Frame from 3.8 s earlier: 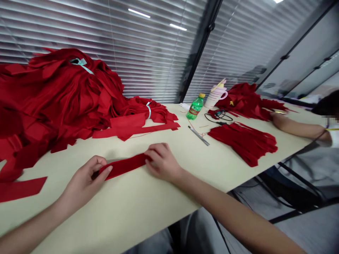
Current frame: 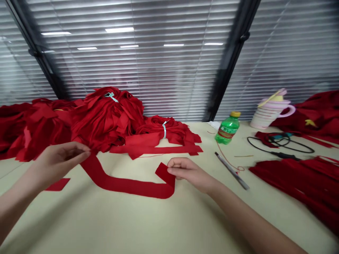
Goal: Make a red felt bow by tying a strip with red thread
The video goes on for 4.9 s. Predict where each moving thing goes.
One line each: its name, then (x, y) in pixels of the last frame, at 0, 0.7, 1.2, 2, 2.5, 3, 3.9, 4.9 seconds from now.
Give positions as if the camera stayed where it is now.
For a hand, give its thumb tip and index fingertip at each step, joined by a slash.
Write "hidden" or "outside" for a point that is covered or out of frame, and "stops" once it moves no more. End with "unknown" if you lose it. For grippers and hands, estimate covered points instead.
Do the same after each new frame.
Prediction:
red felt strip: (130, 186) (136, 190) (129, 185) (128, 187) stops
right hand: (167, 170)/(171, 174) (148, 170)/(152, 173) (139, 183)/(133, 177) (140, 185)/(134, 185) (139, 186)/(133, 186) (138, 185)/(132, 185) (133, 188)/(131, 191) (130, 192)/(128, 187)

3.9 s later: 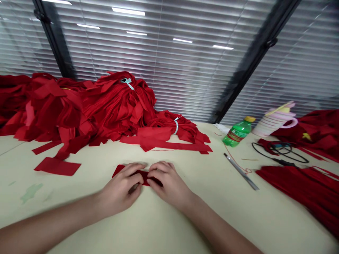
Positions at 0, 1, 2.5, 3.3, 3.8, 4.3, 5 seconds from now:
left hand: (139, 182)/(143, 186) (137, 188)/(142, 188) (139, 188)/(149, 181) (141, 183)/(146, 182) (140, 181)/(146, 175) (140, 181)/(147, 176) (140, 181)/(146, 181)
right hand: (150, 179)/(148, 181) (147, 183)/(146, 178) (149, 182)/(148, 183) (148, 183)/(146, 179) (147, 184)/(146, 178) (146, 184)/(145, 179) (158, 172)/(153, 168)

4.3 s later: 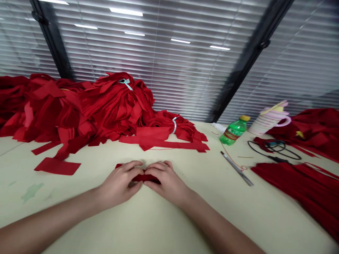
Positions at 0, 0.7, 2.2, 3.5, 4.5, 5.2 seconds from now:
left hand: (139, 179)/(145, 174) (139, 179)/(145, 179) (132, 183)/(141, 185) (136, 184)/(143, 181) (139, 171)/(142, 177) (129, 176)/(137, 181)
right hand: (145, 182)/(144, 177) (156, 170)/(152, 166) (146, 176)/(145, 179) (148, 171)/(146, 176) (149, 175)/(146, 179) (148, 175)/(144, 177)

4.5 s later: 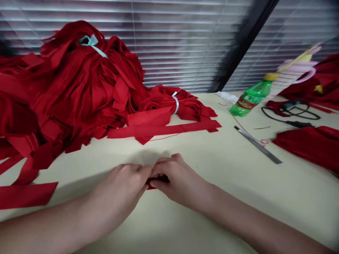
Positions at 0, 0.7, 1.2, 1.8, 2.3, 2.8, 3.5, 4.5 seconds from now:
left hand: (139, 178)/(145, 185) (128, 186)/(140, 189) (141, 178)/(142, 189) (139, 177)/(142, 189) (142, 178)/(142, 186) (143, 177)/(141, 185) (145, 178)/(141, 185) (138, 179)/(140, 185)

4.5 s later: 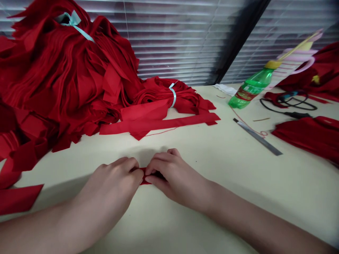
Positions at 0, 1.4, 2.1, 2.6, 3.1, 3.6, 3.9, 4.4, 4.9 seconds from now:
red felt strip: (145, 176) (145, 183) (146, 182) (147, 182) stops
right hand: (147, 176)/(147, 180) (148, 183)/(149, 186) (148, 183)/(151, 189) (153, 182)/(153, 186) (151, 181)/(152, 186) (152, 183)/(151, 186) (158, 181)/(155, 187) (158, 180)/(155, 187) (151, 174)/(150, 181)

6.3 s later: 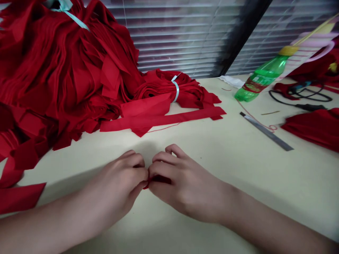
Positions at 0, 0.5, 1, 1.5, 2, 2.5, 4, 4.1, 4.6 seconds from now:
red felt strip: (148, 181) (147, 183) (149, 181) (150, 181) (149, 181) (153, 180) (152, 175) (155, 176) (156, 174)
thin gold twist tie: hidden (152, 173) (152, 175) (151, 178) (150, 180) (154, 178) (153, 171) (157, 167) (159, 171)
left hand: (144, 175)/(145, 187) (141, 179)/(141, 190) (145, 183)/(142, 192) (135, 189)/(140, 197) (141, 184)/(141, 196) (135, 189)/(146, 189) (145, 177)/(153, 182) (145, 177)/(152, 184) (145, 178)/(152, 185)
right hand: (152, 180)/(159, 190) (153, 181)/(157, 186) (154, 181)/(156, 187) (154, 178)/(154, 185) (161, 176)/(160, 182) (165, 178)/(162, 180) (159, 176)/(160, 181) (164, 176)/(163, 182) (164, 187)/(160, 188)

